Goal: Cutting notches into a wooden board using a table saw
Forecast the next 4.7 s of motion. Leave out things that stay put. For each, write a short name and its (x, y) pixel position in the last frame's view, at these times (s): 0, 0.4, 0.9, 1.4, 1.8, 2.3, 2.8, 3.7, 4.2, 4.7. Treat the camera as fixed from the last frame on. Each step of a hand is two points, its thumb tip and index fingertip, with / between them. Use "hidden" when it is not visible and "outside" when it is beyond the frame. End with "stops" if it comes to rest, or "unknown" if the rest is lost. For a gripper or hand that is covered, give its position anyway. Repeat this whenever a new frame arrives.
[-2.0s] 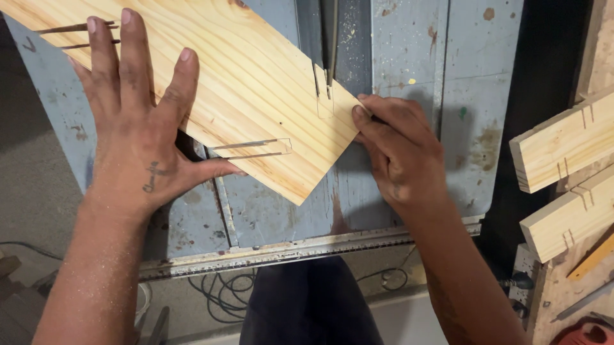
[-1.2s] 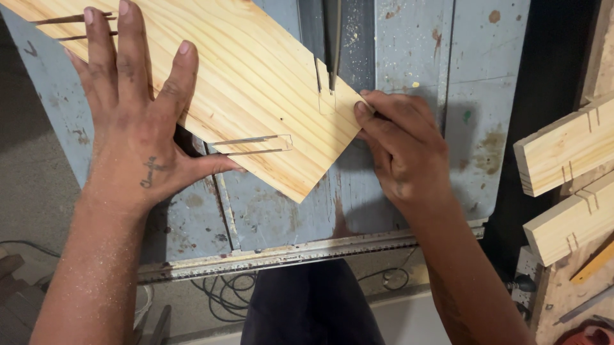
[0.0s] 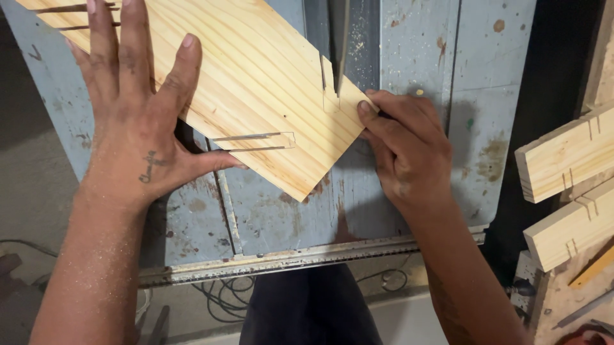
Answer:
pine board with angled saw cuts: (209, 65) (209, 63) (208, 93) (225, 113) (224, 106) (221, 91) (223, 80) (221, 66) (222, 62) (222, 58)
left hand: (251, 161)/(194, 41) (247, 159)/(194, 38) (259, 193)/(204, 76) (270, 208)/(222, 99) (271, 200)/(223, 88) (267, 193)/(220, 73) (268, 179)/(218, 59) (261, 161)/(213, 44) (260, 162)/(213, 40) (261, 158)/(212, 36)
right hand: (362, 123)/(362, 106) (362, 120)/(361, 105) (364, 146)/(365, 137) (373, 164)/(375, 156) (378, 158)/(378, 147) (377, 147)/(376, 137) (379, 134)/(376, 127) (379, 122)/(375, 115) (379, 117)/(375, 111) (379, 113)/(375, 109)

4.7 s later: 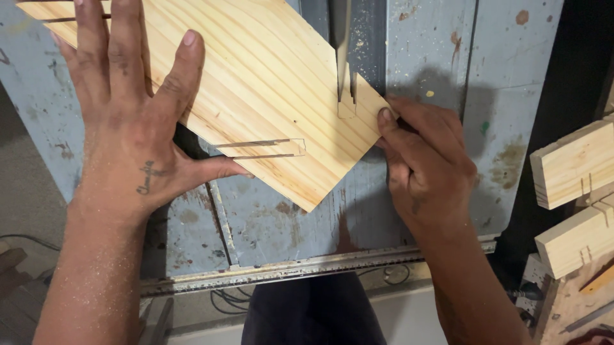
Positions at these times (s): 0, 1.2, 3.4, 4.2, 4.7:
pine board with angled saw cuts: (208, 65) (183, 120) (239, 216) (222, 210) (221, 229)
left hand: (255, 172)/(196, 40) (264, 230)/(212, 131) (243, 202)/(209, 161) (220, 205)/(229, 184) (154, 275)/(242, 214)
right hand: (384, 122)/(380, 118) (381, 201)/(388, 186) (95, 152)/(118, 151) (170, 140)/(175, 142) (274, 264)/(273, 269)

